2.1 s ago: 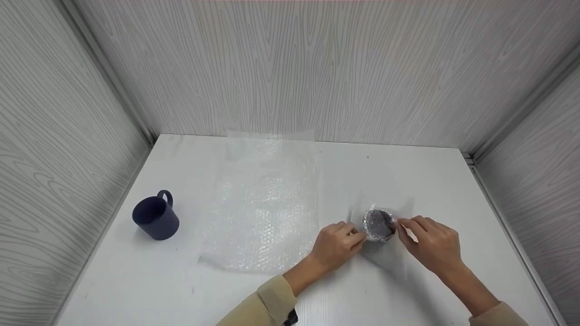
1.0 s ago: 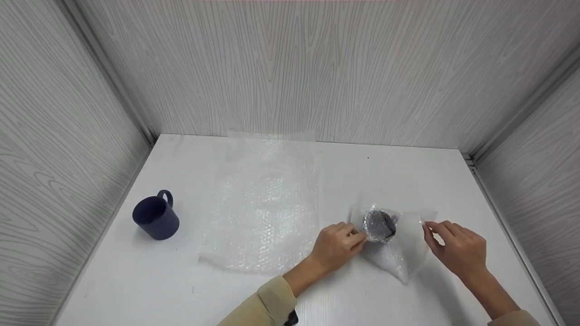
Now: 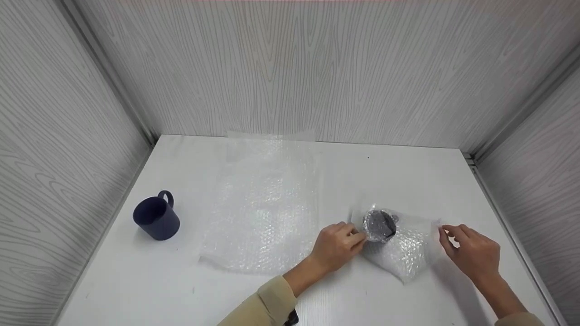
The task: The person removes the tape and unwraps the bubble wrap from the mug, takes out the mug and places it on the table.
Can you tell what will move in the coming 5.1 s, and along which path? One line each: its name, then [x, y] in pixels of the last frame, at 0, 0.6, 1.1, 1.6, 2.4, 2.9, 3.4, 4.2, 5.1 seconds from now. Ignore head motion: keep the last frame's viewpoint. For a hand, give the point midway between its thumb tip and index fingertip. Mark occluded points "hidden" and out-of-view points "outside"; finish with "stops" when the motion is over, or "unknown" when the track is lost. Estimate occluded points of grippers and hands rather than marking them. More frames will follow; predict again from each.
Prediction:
right hand: [439, 225] [446, 230] [451, 234] [455, 238] [445, 224] [415, 221] [392, 221] [382, 224] [382, 225]

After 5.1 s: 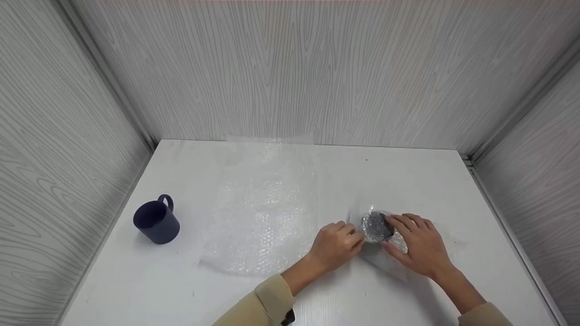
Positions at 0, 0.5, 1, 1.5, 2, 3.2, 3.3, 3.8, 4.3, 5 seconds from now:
clear bubble wrap sheet: [385, 242] [382, 241] [380, 242] [379, 241] [376, 241] stops
left hand: [357, 233] [349, 231] [343, 227] [335, 224] [329, 221] [315, 220] [314, 220] [311, 221] [309, 222] [306, 223]

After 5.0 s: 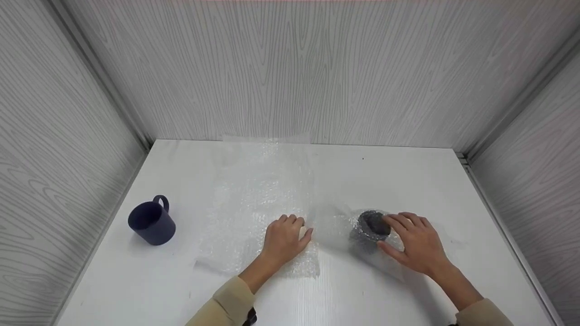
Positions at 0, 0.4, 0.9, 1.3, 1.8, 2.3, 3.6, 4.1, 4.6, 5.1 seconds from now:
left hand: [302, 223] [296, 216] [308, 214] [326, 215] [348, 213] [353, 215] [356, 217] [354, 218] [352, 221] [348, 225]

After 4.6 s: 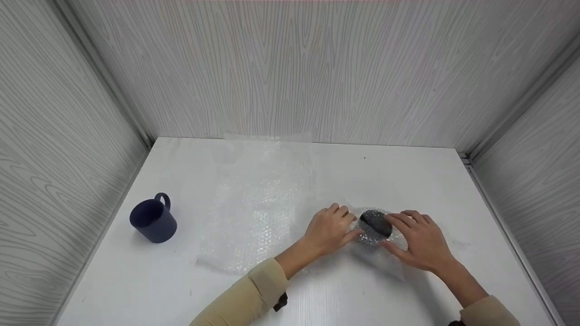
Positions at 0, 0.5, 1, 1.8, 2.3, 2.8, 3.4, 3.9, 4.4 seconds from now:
left hand: [353, 221] [349, 225] [343, 232] [336, 246] [331, 253] [331, 247] [340, 233] [348, 224] [358, 219]

